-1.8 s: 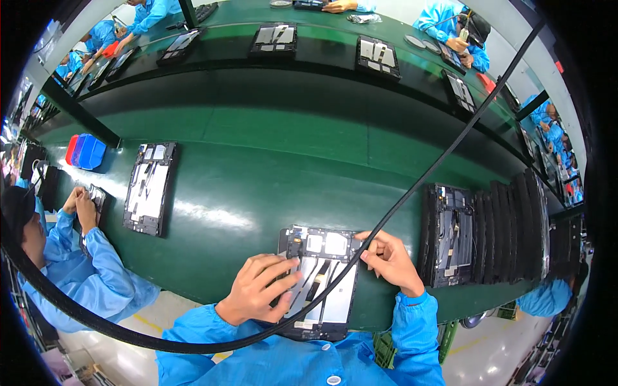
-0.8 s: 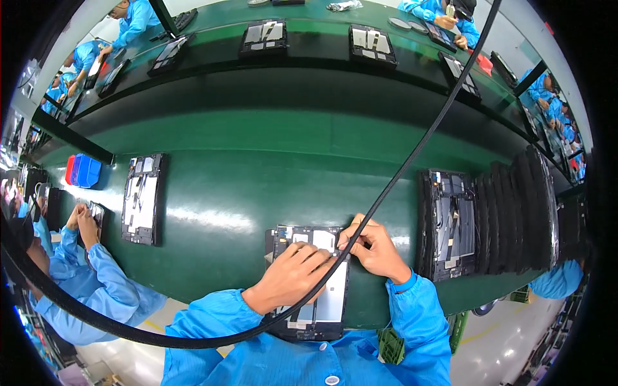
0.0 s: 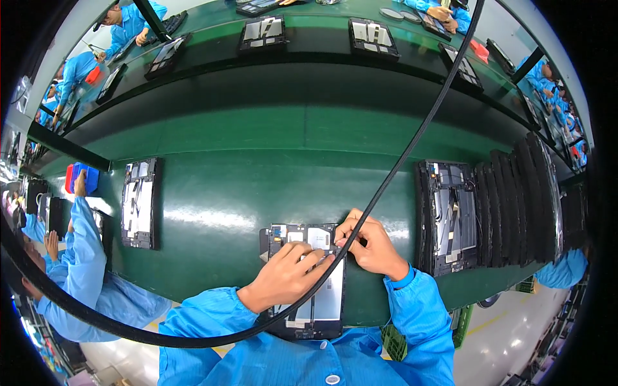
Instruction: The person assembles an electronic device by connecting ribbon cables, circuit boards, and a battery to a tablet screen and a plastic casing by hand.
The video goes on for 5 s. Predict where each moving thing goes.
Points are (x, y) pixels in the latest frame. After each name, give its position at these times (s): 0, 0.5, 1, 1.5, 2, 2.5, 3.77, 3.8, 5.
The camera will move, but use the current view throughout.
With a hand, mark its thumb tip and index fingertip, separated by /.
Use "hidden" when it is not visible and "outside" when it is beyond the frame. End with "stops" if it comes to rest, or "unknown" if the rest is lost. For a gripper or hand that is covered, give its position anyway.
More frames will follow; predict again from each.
left hand: (317, 275)/(330, 259) (315, 275)/(331, 259) (316, 271)/(328, 258) (316, 271)/(329, 256) (316, 269)/(329, 258) (316, 267)/(328, 256) (322, 267)/(330, 256) (322, 267)/(330, 256) (262, 279)/(274, 271)
right hand: (337, 242)/(336, 239) (342, 243)/(341, 241) (343, 240)/(340, 239) (327, 243)/(327, 236) (327, 242)/(326, 235) (338, 257)/(333, 227) (340, 257)/(333, 224) (340, 258)/(333, 224) (347, 239)/(344, 220)

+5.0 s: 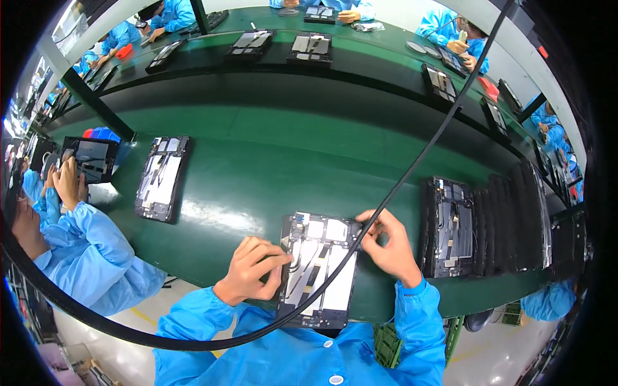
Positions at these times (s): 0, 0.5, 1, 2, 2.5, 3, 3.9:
left hand: (275, 265)/(289, 257) (274, 300)/(284, 289) (276, 298)/(286, 288) (277, 290)/(284, 282) (272, 299)/(282, 290) (275, 285)/(285, 272) (277, 279)/(288, 271)
right hand: (359, 236)/(359, 219) (304, 278)/(300, 271) (307, 269)/(297, 260) (305, 259)/(299, 254) stops

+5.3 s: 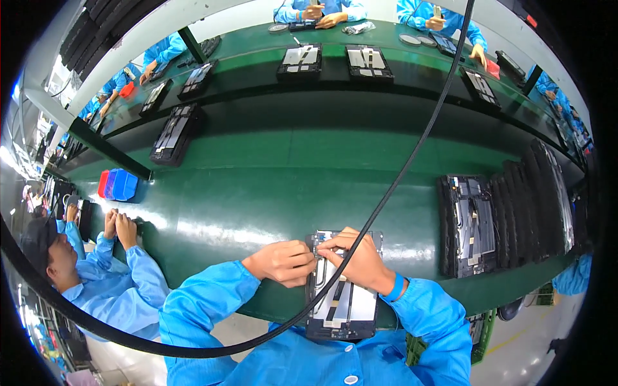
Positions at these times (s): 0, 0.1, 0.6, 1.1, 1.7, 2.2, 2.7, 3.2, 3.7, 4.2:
open tablet assembly with ribbon cables: (344, 284) (344, 283) (343, 284) (343, 283) (347, 283) (346, 277) (353, 240) (304, 114) (144, 226) (144, 226)
open tablet assembly with ribbon cables: (470, 226) (470, 226) (470, 226) (470, 226) (470, 226) (470, 226) (477, 220) (376, 265) (356, 273) (356, 274)
left hand: (306, 271)/(314, 262) (305, 270)/(314, 260) (304, 268)/(318, 258) (304, 267)/(319, 257) (309, 268)/(321, 259) (341, 339)/(356, 316) (335, 304)/(356, 274) (297, 154)/(307, 133) (324, 243)/(337, 212) (322, 256)/(343, 217)
right hand: (322, 254)/(321, 248) (321, 253)/(322, 246) (325, 254)/(323, 241) (326, 253)/(327, 239) (330, 256)/(331, 235) (449, 269)/(473, 243) (482, 272)/(489, 237) (353, 313)/(347, 293) (360, 243)/(362, 229) (356, 236)/(362, 232)

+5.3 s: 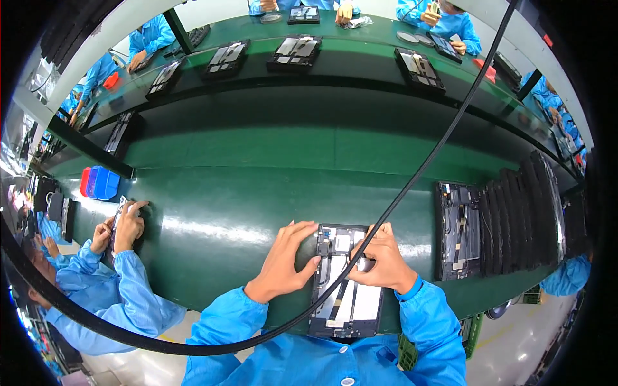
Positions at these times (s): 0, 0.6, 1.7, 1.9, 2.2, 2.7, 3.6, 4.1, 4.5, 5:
left hand: (314, 260)/(320, 227) (319, 274)/(321, 258) (351, 294)/(363, 283) (347, 290)/(360, 279) (350, 284)/(368, 266) (353, 288)/(370, 271) (351, 284)/(370, 266) (348, 278)/(365, 267) (350, 278)/(366, 268) (346, 277)/(359, 255)
right hand: (351, 268)/(357, 263) (353, 268)/(356, 266) (378, 261)/(386, 262) (377, 261)/(385, 261) (377, 260)/(383, 262) (377, 262)/(385, 263) (364, 249)/(367, 241) (374, 259)/(373, 230) (374, 262)/(373, 230) (375, 259)/(378, 233)

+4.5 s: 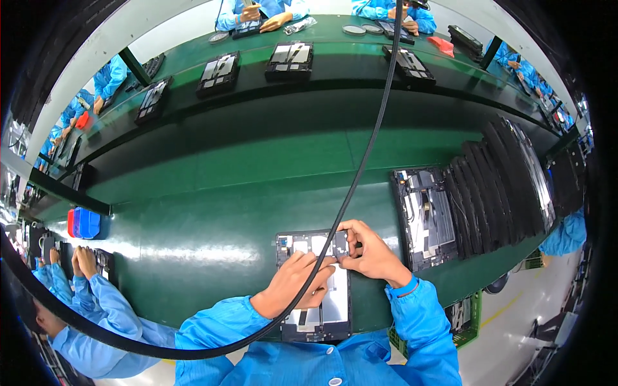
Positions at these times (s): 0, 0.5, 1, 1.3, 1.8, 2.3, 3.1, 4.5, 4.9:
left hand: (318, 282)/(330, 270) (306, 282)/(315, 259) (271, 317)/(279, 303) (277, 325)/(283, 309) (279, 322)/(283, 307) (277, 319)/(283, 305) (277, 303)/(279, 291) (277, 293)/(280, 281) (278, 290)/(279, 279)
right hand: (340, 263)/(333, 231) (339, 260)/(338, 233) (297, 300)/(294, 297) (301, 299)/(295, 295) (296, 294)/(286, 285) (305, 292)/(288, 282) (299, 286)/(285, 280) (286, 268)/(284, 259) (287, 261)/(283, 227)

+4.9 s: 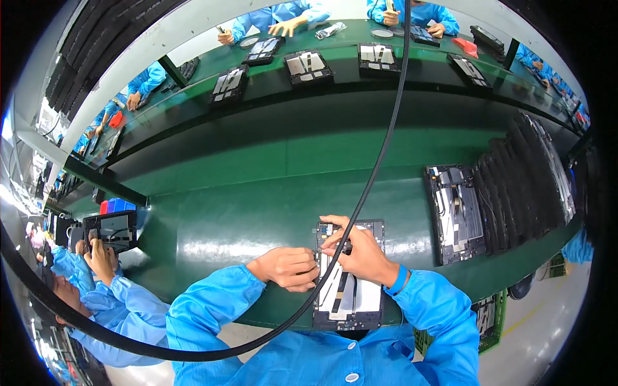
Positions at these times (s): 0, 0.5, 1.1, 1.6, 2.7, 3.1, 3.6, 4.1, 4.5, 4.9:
open tablet assembly with ribbon cables: (350, 275) (348, 276) (347, 278) (330, 274) (348, 256) (288, 134) (247, 138) stops
open tablet assembly with ribbon cables: (457, 213) (457, 213) (457, 213) (457, 213) (457, 213) (451, 211) (361, 275) stops
left hand: (314, 281)/(316, 269) (313, 279)/(317, 268) (317, 265)/(320, 255) (317, 264)/(323, 249) (356, 320)/(369, 294) (309, 164)/(305, 145) (328, 236)/(333, 227) (327, 267)/(337, 231) stops
right hand: (325, 252)/(323, 219) (325, 251)/(324, 223) (328, 248)/(321, 229) (330, 246)/(325, 229) (429, 261)/(449, 232) (445, 271)/(441, 242) (336, 333)/(328, 320) (356, 245)/(355, 237) (355, 243)/(357, 240) (354, 255)/(360, 250)

